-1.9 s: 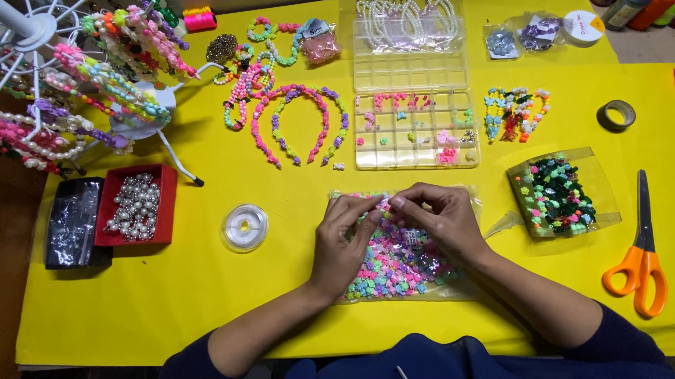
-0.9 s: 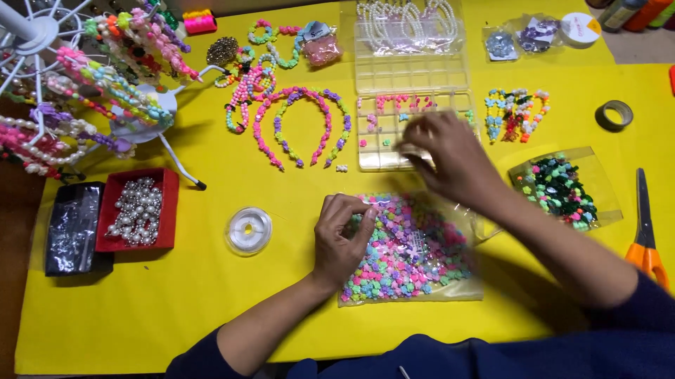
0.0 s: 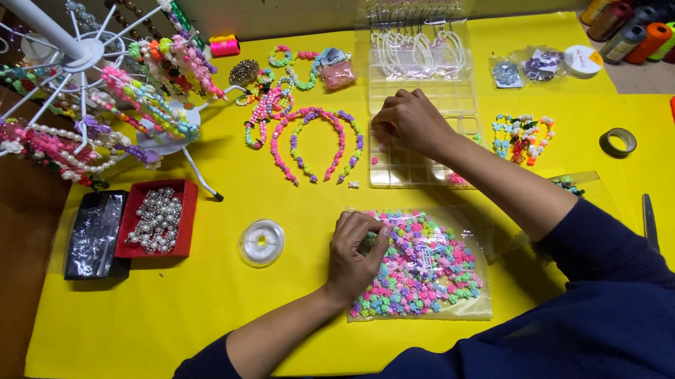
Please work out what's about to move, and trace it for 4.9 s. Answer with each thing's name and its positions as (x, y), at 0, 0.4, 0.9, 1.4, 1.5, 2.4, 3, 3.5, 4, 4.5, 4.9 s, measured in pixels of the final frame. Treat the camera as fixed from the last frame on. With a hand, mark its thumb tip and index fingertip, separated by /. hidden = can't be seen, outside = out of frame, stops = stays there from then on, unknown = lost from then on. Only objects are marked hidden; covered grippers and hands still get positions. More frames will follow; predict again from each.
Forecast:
left hand: (387, 227)/(390, 231) (387, 227)/(390, 231) (384, 224)/(388, 228) (382, 225)/(387, 229) (382, 224)/(387, 229) (384, 226)/(389, 231) (388, 230)/(389, 234) (396, 235)/(396, 242) (399, 236)/(398, 242) stops
right hand: (383, 129)/(385, 130) (380, 144)/(380, 148) (381, 139)/(382, 139) (374, 137)/(372, 134) (373, 138)/(371, 134) (375, 139)/(369, 139) (394, 201)/(401, 200) (415, 218)/(411, 211) (412, 222)/(406, 215) (411, 228)/(406, 217) (410, 227)/(405, 209)

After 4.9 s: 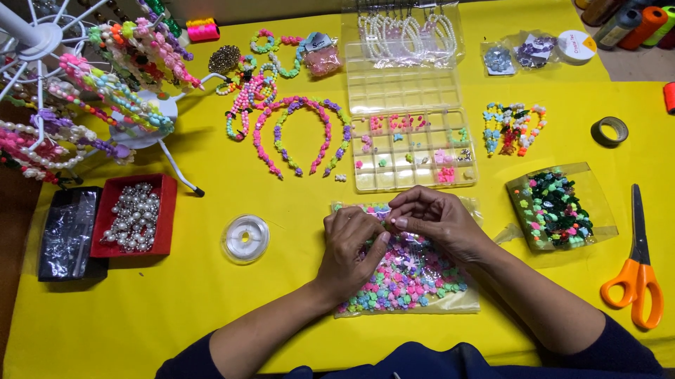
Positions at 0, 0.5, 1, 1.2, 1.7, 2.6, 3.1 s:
right hand: (396, 223)/(391, 204) (397, 223)/(392, 204) (396, 225)/(392, 206) (395, 229)/(392, 205) (396, 230)/(390, 207) (399, 233)/(388, 217) (401, 239)/(382, 232)

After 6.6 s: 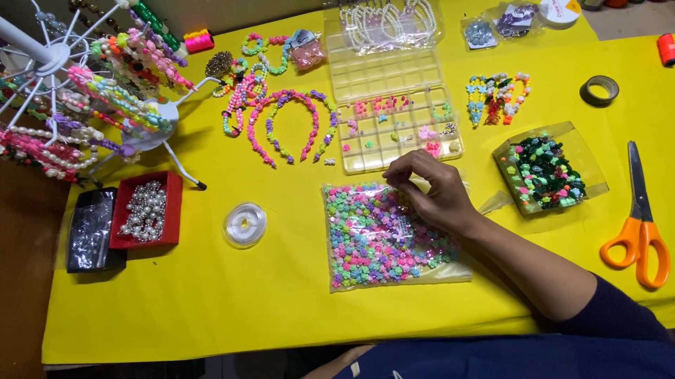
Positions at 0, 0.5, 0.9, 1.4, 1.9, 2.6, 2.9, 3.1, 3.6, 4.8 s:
clear thread strung with purple beads and a cross: (392, 221) (391, 221) (389, 221) (386, 220) (389, 218) (387, 217) (382, 200) (376, 150) (380, 171) (367, 148)
right hand: (395, 179)/(384, 178) (393, 178)/(383, 176) (400, 167)/(393, 165) (413, 152)/(404, 150) (411, 155)/(404, 150) (410, 154)/(399, 146) (407, 152)/(396, 127) (406, 120)/(397, 84) (405, 103)/(403, 75) (369, 134)/(366, 138)

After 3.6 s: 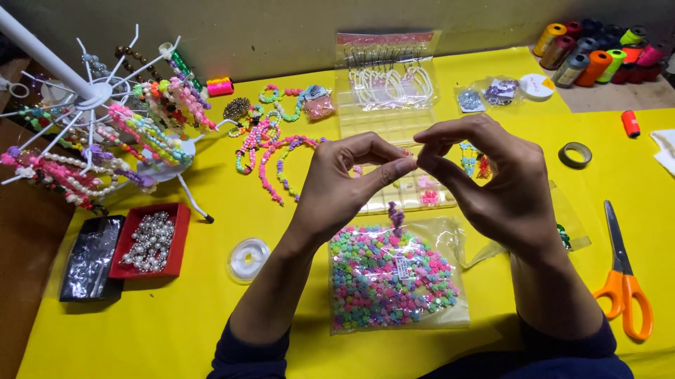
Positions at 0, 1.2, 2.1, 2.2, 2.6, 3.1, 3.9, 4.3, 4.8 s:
clear thread strung with purple beads and a cross: (395, 216) (381, 195) (400, 186) (407, 179) (416, 167) (404, 163) (387, 271) stops
left hand: (412, 164)/(409, 163) (398, 150)/(394, 153) (364, 114)/(426, 157) (377, 119)/(435, 169) (422, 192)/(445, 170) (380, 127)/(423, 142) (350, 223)/(367, 216) (345, 223)/(368, 216) (336, 217)/(356, 205)
right hand: (419, 159)/(419, 138) (382, 182)/(379, 185) (405, 149)/(402, 147) (415, 131)/(412, 131) (433, 113)/(426, 113) (405, 155)/(403, 150) (365, 245)/(362, 243) (359, 234)/(360, 237) (382, 198)/(378, 176)

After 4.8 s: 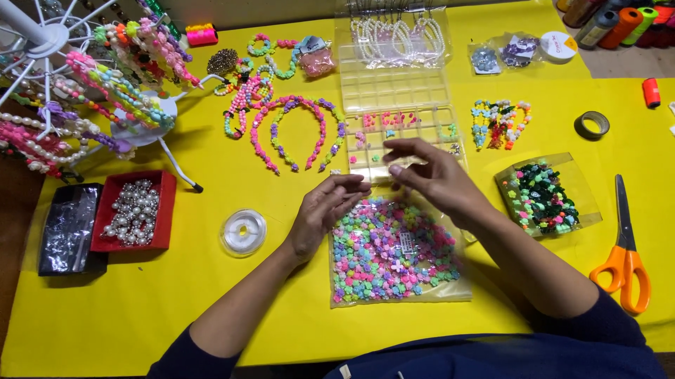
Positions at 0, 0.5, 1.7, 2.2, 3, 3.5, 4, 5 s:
left hand: (342, 190)/(361, 177) (366, 197)/(355, 199) (355, 196)/(355, 199) (374, 217)/(374, 216) (381, 225)/(382, 216) (377, 218)/(376, 218) (343, 189)/(344, 192) (348, 194)/(348, 193)
right hand: (392, 170)/(387, 145) (480, 145)/(477, 124) (418, 193)/(404, 184) (396, 215)/(389, 195) (392, 216)/(390, 213) (399, 209)/(396, 205) (383, 143)/(383, 142) (377, 133)/(379, 134)

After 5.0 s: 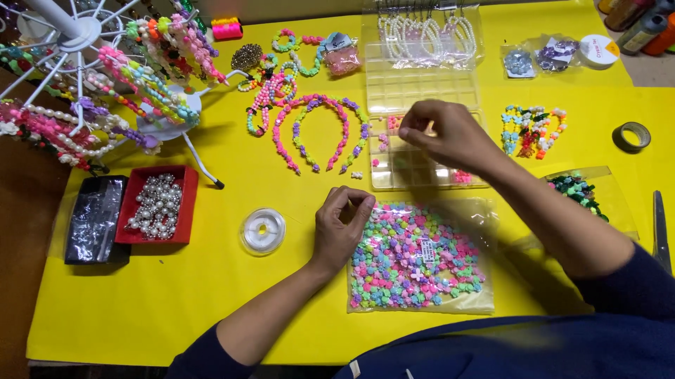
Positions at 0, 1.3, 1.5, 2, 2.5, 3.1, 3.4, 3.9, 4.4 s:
small purple bead: (400, 132) (410, 206) (409, 208) (408, 209) (405, 210) (395, 212) hidden hidden hidden
left hand: (371, 200)/(371, 199) (388, 218)/(389, 219) (388, 219)/(389, 220) (389, 220)/(389, 222) (392, 222)/(391, 223) (392, 223)/(391, 216) (386, 220)/(388, 212) (370, 205)/(370, 201) (372, 203)/(366, 190)
right hand: (404, 138)/(406, 139) (412, 211)/(411, 199) (415, 208)/(412, 200) (415, 210)/(411, 202) (412, 214)/(406, 207) (405, 214)/(402, 211) (396, 203)/(391, 203) (416, 199)/(419, 202) (410, 200)/(411, 203)

